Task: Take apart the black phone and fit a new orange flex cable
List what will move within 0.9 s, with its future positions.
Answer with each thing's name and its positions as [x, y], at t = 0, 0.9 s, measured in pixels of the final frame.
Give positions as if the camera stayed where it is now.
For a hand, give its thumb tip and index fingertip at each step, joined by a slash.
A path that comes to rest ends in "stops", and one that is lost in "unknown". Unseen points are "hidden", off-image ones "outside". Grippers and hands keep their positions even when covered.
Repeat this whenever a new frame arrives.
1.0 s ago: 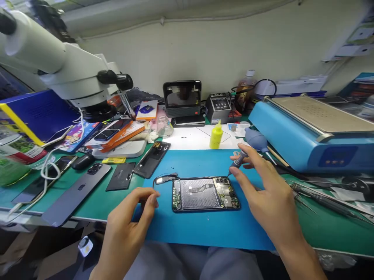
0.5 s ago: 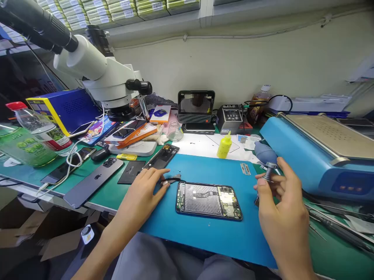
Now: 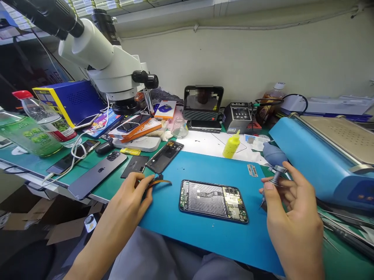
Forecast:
left hand: [151, 187]/[155, 176] outside/[147, 275]
right hand: [265, 180]/[282, 162] [256, 183]/[280, 161]

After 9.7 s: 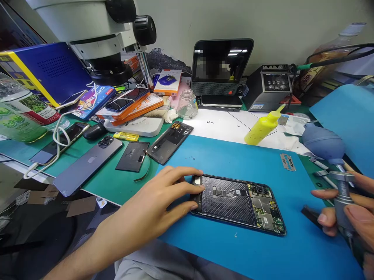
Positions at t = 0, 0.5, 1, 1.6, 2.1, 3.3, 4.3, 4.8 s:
silver precision screwdriver: hidden hidden hidden [233, 157] [211, 169] [210, 171] [215, 178] [216, 180]
black phone speaker module: [198, 193] [197, 192] [193, 190] [195, 189] stops
left hand: [196, 202]/[205, 193] [197, 213]/[205, 196] [186, 201]/[202, 195] [184, 195]/[197, 193] [186, 195]/[195, 196] [183, 192]/[195, 195] stops

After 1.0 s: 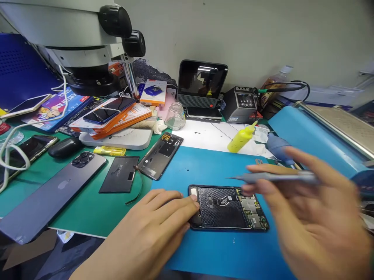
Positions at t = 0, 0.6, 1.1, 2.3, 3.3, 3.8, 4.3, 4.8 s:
silver precision screwdriver: hidden [228, 170] [210, 183] [211, 185] [218, 192] [217, 194] hidden hidden
left hand: [190, 219]/[203, 209] [185, 211]/[196, 206] [187, 211]/[193, 210] [183, 208]/[194, 209] [182, 209]/[195, 205] [182, 209]/[195, 207] [181, 210]/[194, 206] [179, 211]/[195, 208]

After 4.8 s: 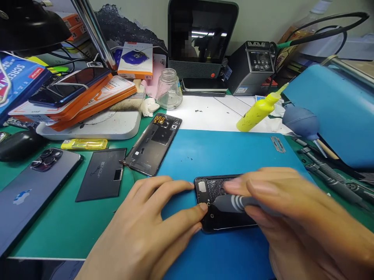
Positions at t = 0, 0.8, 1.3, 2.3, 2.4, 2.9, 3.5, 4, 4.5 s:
silver precision screwdriver: hidden [254, 214] [324, 187] [249, 164] [245, 165] [255, 194] [254, 167] [268, 170] [262, 165]
left hand: [186, 213]/[206, 207] [183, 213]/[207, 209] [185, 214]/[207, 210] [188, 212]/[207, 210] [189, 213]/[208, 210] [196, 220]/[207, 212] [193, 220]/[209, 207] [191, 216]/[208, 207] [191, 217]/[208, 207]

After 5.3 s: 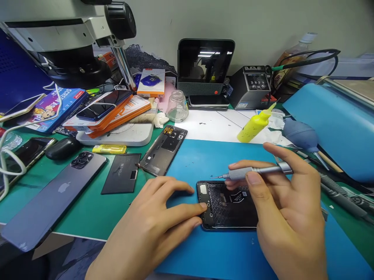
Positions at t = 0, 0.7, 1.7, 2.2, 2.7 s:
silver precision screwdriver: [254, 172] [257, 170] [273, 171] [292, 173] [265, 187]
left hand: [194, 213]/[207, 207] [192, 212]/[208, 207] [208, 211]/[205, 206] [213, 164]/[209, 173] [191, 184]/[186, 206]
right hand: [250, 169]/[262, 147] [250, 166]/[266, 145] [272, 168]/[284, 146] [290, 170]/[310, 147] [272, 181]/[269, 148]

